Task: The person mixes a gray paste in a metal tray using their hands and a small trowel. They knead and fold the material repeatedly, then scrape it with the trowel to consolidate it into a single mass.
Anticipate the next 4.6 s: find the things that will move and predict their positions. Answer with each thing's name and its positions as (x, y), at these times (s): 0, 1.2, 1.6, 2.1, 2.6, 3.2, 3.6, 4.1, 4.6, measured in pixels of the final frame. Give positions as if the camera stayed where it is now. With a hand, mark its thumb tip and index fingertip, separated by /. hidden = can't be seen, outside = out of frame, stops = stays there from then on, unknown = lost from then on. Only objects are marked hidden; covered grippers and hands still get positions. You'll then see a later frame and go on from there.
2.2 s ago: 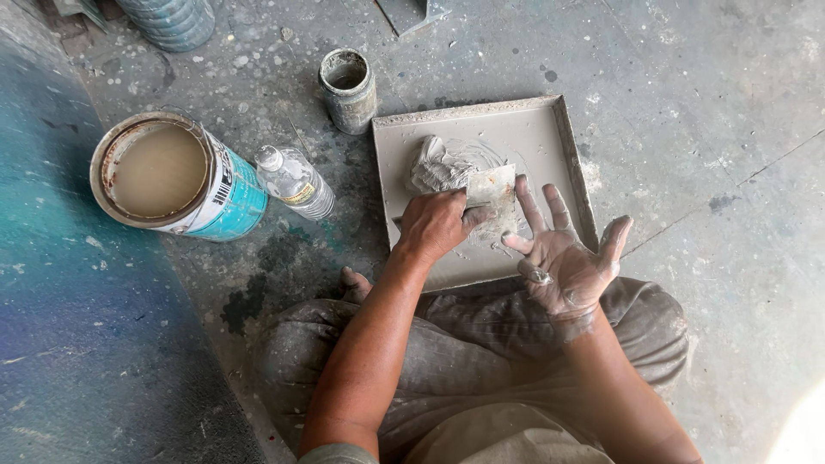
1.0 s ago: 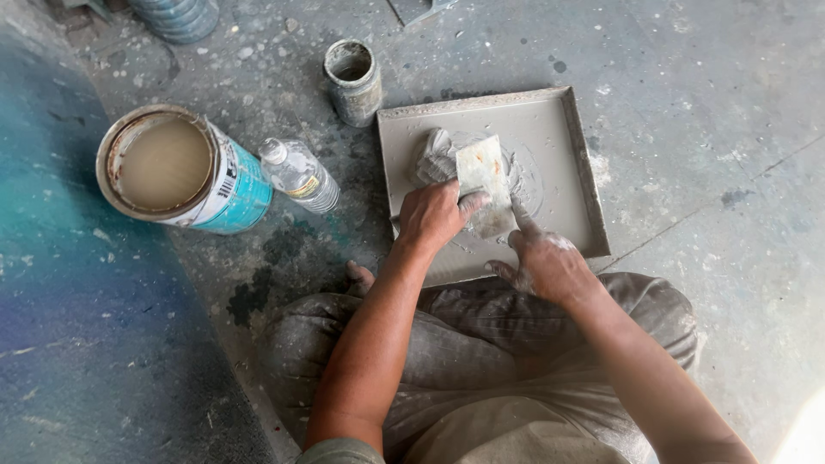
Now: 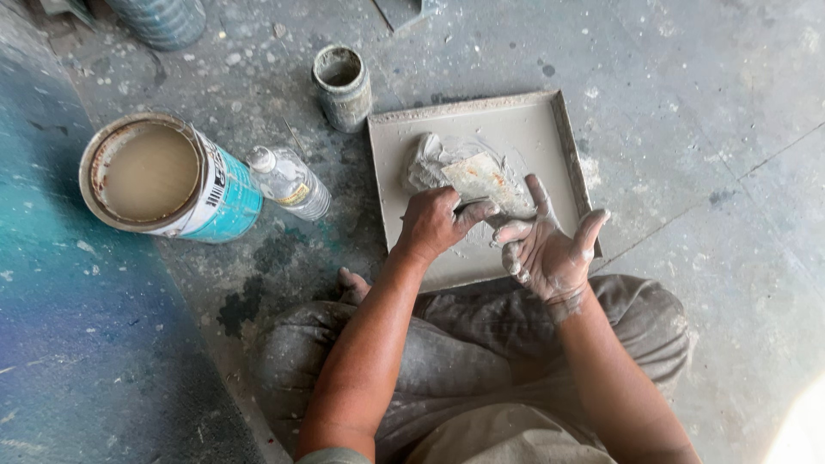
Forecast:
small metal trowel: (483, 184) (503, 214) (481, 196) (502, 221) (502, 216) (487, 215) (492, 226) (490, 200) (494, 210)
left hand: (491, 209)/(461, 204) (495, 226)/(472, 218) (473, 213)/(449, 215) (481, 227)/(470, 221) (474, 224)/(465, 223) (458, 224)/(451, 233) (459, 232)/(452, 238) (483, 218)/(458, 210) (479, 229)/(458, 228)
right hand: (612, 216)/(528, 180) (507, 249)/(528, 182) (502, 284)/(515, 194) (510, 268)/(511, 196) (540, 228)/(535, 191) (567, 217)/(521, 181) (555, 216)/(519, 187) (514, 269)/(511, 237) (496, 282)/(498, 253)

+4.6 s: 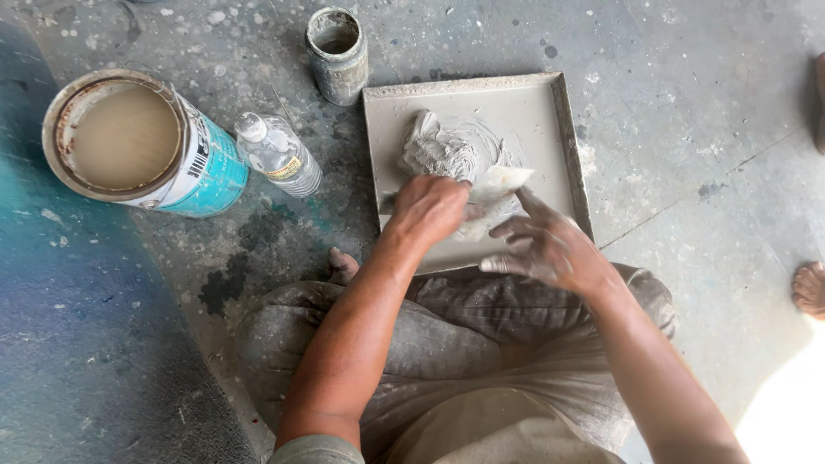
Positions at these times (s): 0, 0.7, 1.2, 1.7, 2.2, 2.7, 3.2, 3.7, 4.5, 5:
small metal trowel: (490, 193) (479, 191) (474, 196) (471, 195) (485, 153) (466, 144) (502, 183) (506, 190) (499, 187) (496, 192)
left hand: (473, 212)/(452, 210) (454, 196)/(447, 205) (445, 200)/(441, 209) (443, 197)/(437, 206) (498, 185)/(469, 175) (474, 162)/(456, 152) (495, 202)/(483, 181) (491, 202)/(484, 182) (497, 203)/(464, 198) (473, 197)/(464, 199)
right hand: (491, 266)/(494, 237) (511, 267)/(520, 249) (555, 243)/(551, 241) (560, 238)/(532, 213) (668, 168)/(585, 124) (656, 204)/(574, 155) (643, 190)/(595, 114) (640, 184)/(593, 127) (463, 284)/(484, 254) (484, 278)/(497, 243)

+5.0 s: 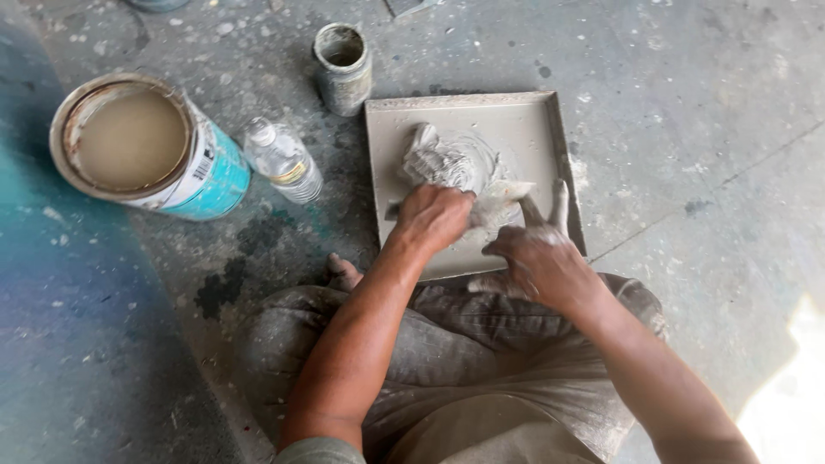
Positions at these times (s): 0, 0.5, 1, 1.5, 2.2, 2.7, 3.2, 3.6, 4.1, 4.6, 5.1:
small metal trowel: (492, 204) (483, 206) (478, 222) (497, 203) (492, 209) (496, 226) (486, 177) (475, 168) (488, 194) (488, 182) (472, 187)
left hand: (470, 208)/(462, 210) (463, 213)/(451, 215) (448, 219)/(443, 227) (495, 224)/(458, 212) (466, 208)/(459, 216) (455, 218)/(458, 227) (486, 197)/(452, 191) (480, 190)/(453, 190) (489, 208)/(453, 201) (496, 204)/(465, 198) (479, 197)/(444, 199)
right hand: (481, 286)/(493, 253) (529, 272)/(534, 266) (555, 263)/(533, 245) (504, 294)/(498, 277) (492, 310)/(485, 280) (538, 283)/(547, 275) (554, 180)/(543, 169) (663, 190)/(620, 144) (573, 159)/(570, 147) (512, 192)/(526, 151) (547, 239)/(499, 229)

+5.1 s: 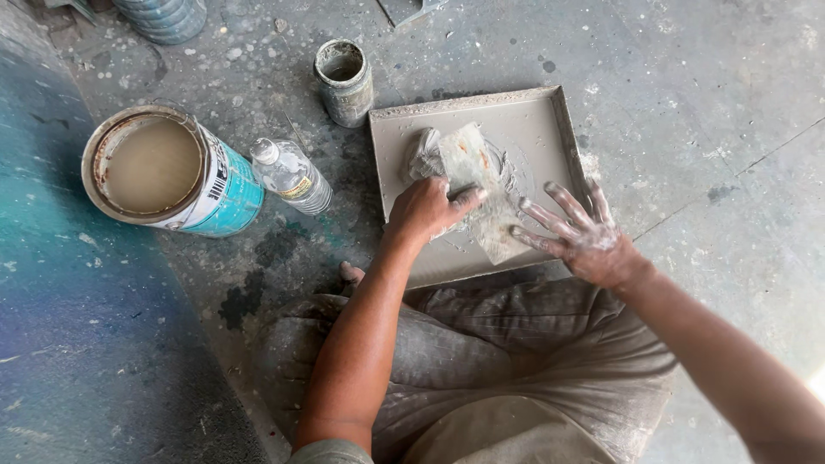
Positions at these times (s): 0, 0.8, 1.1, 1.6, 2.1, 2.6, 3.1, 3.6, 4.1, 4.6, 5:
small metal trowel: (478, 188) (490, 199) (461, 171) (493, 177) (492, 175) (495, 193) (482, 223) (487, 235) (500, 239) (201, 143) (116, 155)
left hand: (485, 198)/(451, 201) (490, 216)/(461, 210) (470, 196)/(448, 193) (485, 214)/(464, 205) (468, 205)/(461, 193) (449, 207)/(467, 171) (449, 226)/(455, 176) (444, 239)/(458, 200) (453, 241)/(476, 183) (233, 181)/(148, 136) (138, 201)/(58, 161)
right hand: (558, 236)/(508, 229) (519, 239)/(521, 176) (521, 268)/(516, 205) (599, 217)/(567, 182) (531, 261)/(535, 208) (598, 236)/(593, 216) (554, 286)/(505, 260) (544, 246)/(490, 230) (547, 213)/(522, 194) (525, 206)/(527, 207) (537, 190)/(545, 189)

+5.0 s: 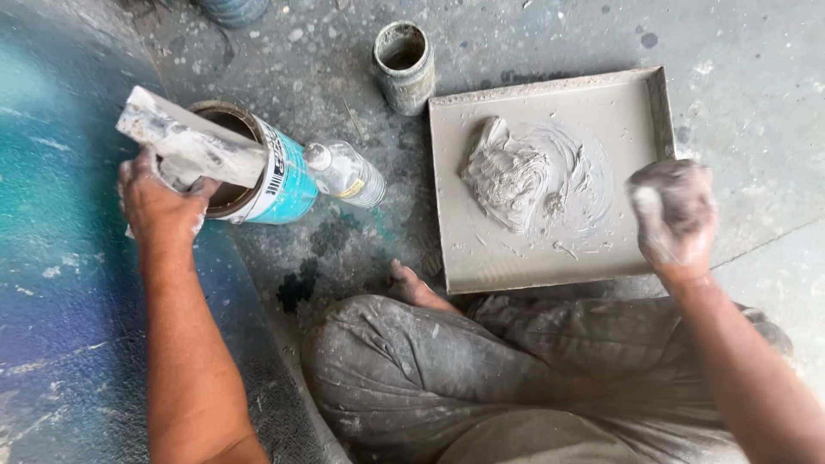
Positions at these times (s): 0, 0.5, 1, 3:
small metal trowel: (191, 142) (213, 150) (213, 153) hidden
left hand: (210, 185)/(144, 146) (220, 194)/(182, 166) (338, 280)/(317, 268) (382, 390)/(372, 371)
right hand: (619, 194)/(629, 192) (593, 211)/(573, 191) (591, 197)/(596, 190) unknown

